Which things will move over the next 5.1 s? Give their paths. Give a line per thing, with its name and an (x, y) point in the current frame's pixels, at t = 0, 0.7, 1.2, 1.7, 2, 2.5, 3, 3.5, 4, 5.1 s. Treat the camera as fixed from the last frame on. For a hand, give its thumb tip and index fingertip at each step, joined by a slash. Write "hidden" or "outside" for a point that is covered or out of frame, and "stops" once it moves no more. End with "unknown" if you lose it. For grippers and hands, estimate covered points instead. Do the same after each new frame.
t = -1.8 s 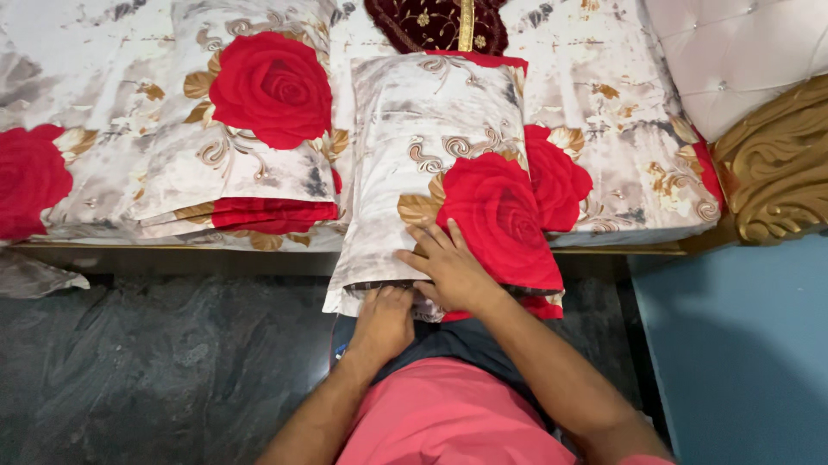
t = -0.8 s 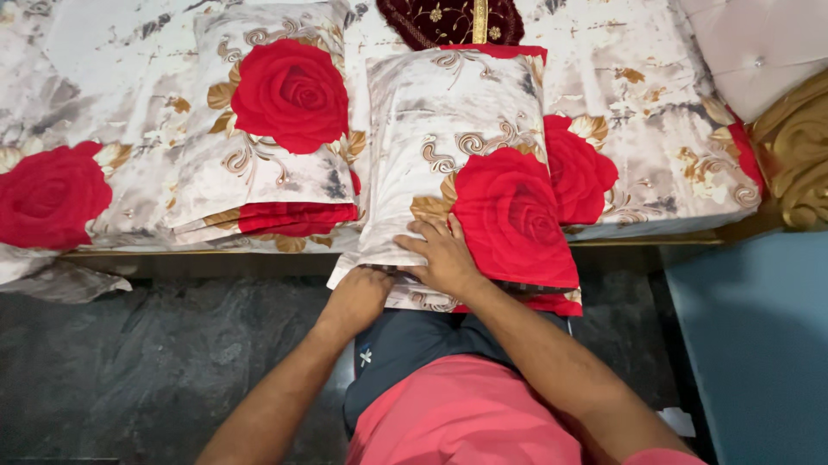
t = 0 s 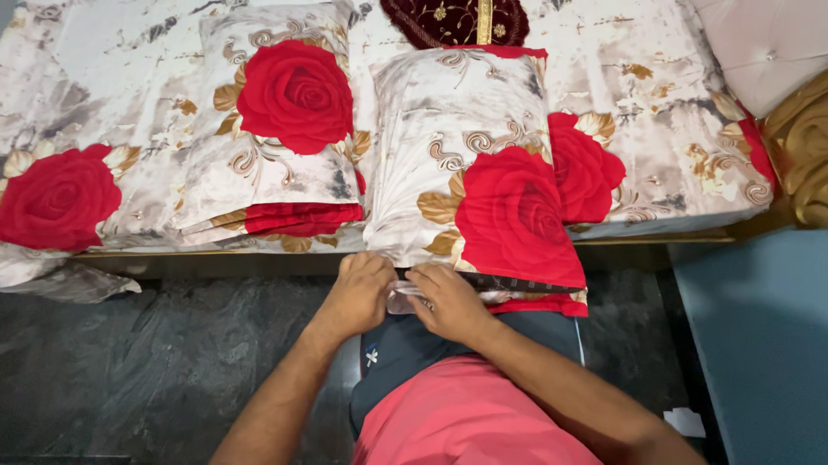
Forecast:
left hand: (391, 287)/(395, 278) (377, 289)/(365, 272) (352, 285)/(358, 282) (345, 284)/(351, 283) (348, 285)/(355, 284) (348, 282)/(357, 279) (458, 316)/(478, 299) (478, 275)/(494, 214) (468, 267)/(491, 224) (541, 234)/(532, 229)
right hand: (414, 300)/(411, 275) (402, 294)/(401, 280) (392, 289)/(391, 287) (391, 269)/(394, 269) (388, 277)/(383, 275) (400, 275)/(391, 271) (445, 327)/(441, 292) (484, 330)/(491, 313) (520, 322)/(522, 304) (562, 290)/(554, 280)

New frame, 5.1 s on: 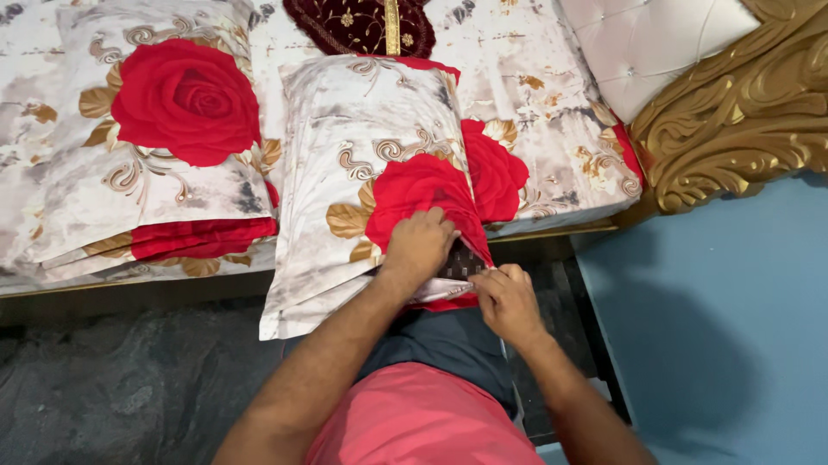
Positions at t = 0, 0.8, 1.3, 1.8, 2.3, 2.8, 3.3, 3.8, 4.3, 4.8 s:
left hand: (457, 237)/(448, 234) (465, 281)/(468, 265) (470, 239)/(464, 244) (456, 213)/(457, 203) (403, 289)/(383, 281) (352, 258)/(364, 232) (333, 255)/(326, 242) (338, 250)/(336, 236) (364, 224)/(364, 219) (361, 233)/(360, 225)
right hand: (480, 289)/(472, 280) (483, 268)/(484, 251) (498, 250)/(492, 244) (474, 279)/(474, 267) (493, 274)/(505, 263) (381, 257)/(386, 241) (413, 249)/(415, 232) (416, 233)/(419, 219) (397, 223)/(393, 205) (397, 237)/(404, 237)

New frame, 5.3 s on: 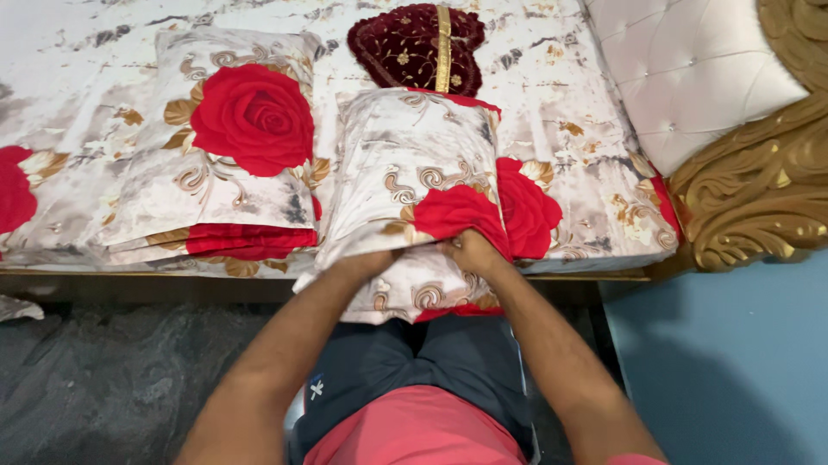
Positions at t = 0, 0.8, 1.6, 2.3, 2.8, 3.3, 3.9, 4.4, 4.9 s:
left hand: (404, 236)/(405, 231) (402, 270)/(401, 253) (399, 252)/(387, 245) (379, 249)/(366, 244) (370, 252)/(355, 245) (345, 243)/(348, 239) (321, 282)/(321, 256) (315, 292)/(316, 259) (406, 331)/(420, 312)
right hand: (441, 250)/(442, 236) (445, 287)/(432, 271) (458, 253)/(471, 254) (480, 268)/(485, 263) (495, 262)/(502, 261) (498, 260)/(500, 258) (344, 270)/(351, 262) (314, 249)/(320, 242) (470, 290)/(472, 282)

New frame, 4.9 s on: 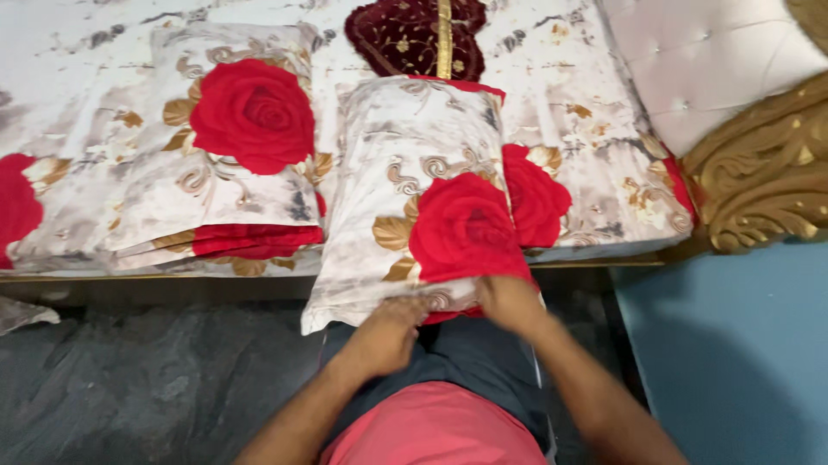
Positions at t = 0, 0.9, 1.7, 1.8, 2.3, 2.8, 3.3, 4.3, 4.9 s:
left hand: (413, 328)/(426, 310) (497, 217)/(494, 206) (379, 301)/(375, 294) (367, 295)/(361, 285) (429, 303)/(434, 288) (363, 306)/(361, 303) (369, 227)/(380, 242) (503, 239)/(519, 237) (499, 256)/(496, 245)
right hand: (477, 285)/(479, 277) (543, 295)/(542, 304) (529, 278)/(534, 255) (521, 270)/(521, 257) (433, 296)/(439, 294) (489, 292)/(488, 279) (494, 237)/(491, 253) (428, 297)/(430, 270) (506, 271)/(516, 248)

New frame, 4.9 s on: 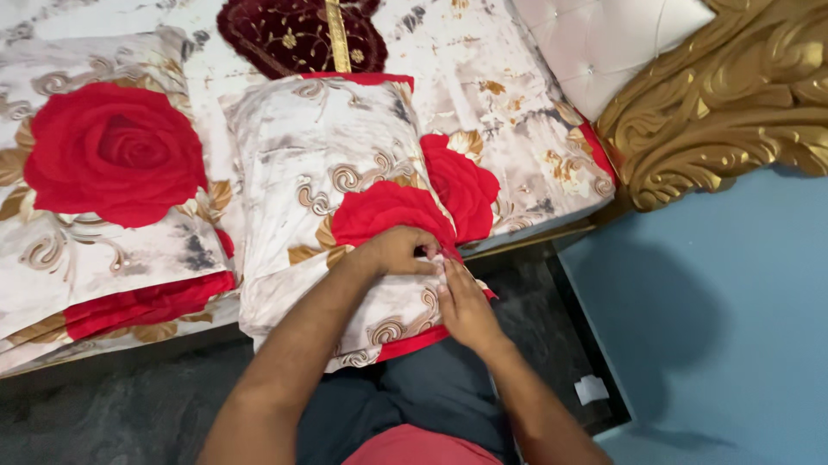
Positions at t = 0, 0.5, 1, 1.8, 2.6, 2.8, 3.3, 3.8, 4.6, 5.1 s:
left hand: (433, 273)/(429, 260) (421, 257)/(426, 249) (421, 256)/(423, 248) (398, 243)/(385, 242) (398, 251)/(388, 255) (399, 247)/(390, 251) (392, 245)/(388, 243) (395, 245)/(384, 245) (290, 325)/(279, 290) (282, 314)/(279, 306)
right hand: (441, 290)/(448, 261) (436, 307)/(464, 270) (425, 269)/(425, 243) (435, 259)/(435, 258) (434, 262)/(433, 259) (430, 249)/(427, 248) (396, 257)/(398, 230) (388, 294)/(390, 267) (378, 294)/(370, 277) (322, 284)/(321, 283)

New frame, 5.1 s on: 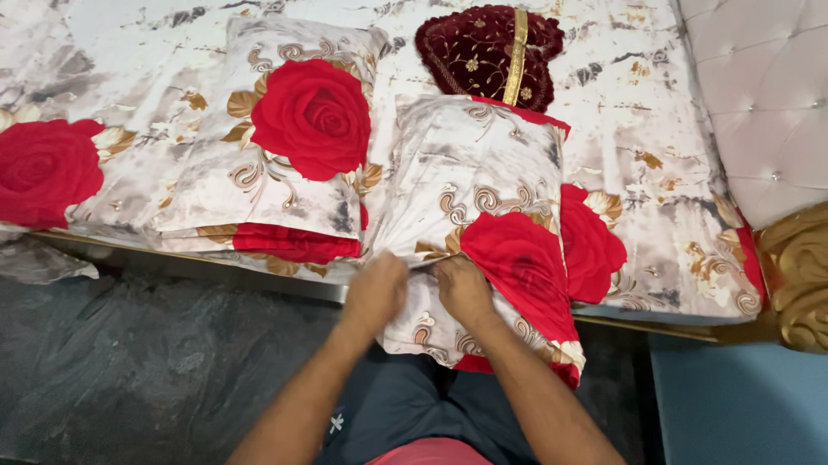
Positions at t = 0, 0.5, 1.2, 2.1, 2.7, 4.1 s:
left hand: (402, 285)/(403, 278) (395, 275)/(403, 261) (436, 335)/(432, 332) (409, 324)/(421, 300) (414, 326)/(408, 311) (456, 289)/(445, 251)
right hand: (440, 274)/(439, 272) (437, 278)/(435, 275) (471, 351)/(477, 340) (524, 346)/(527, 316) (542, 370)/(544, 350) (490, 302)/(516, 267)

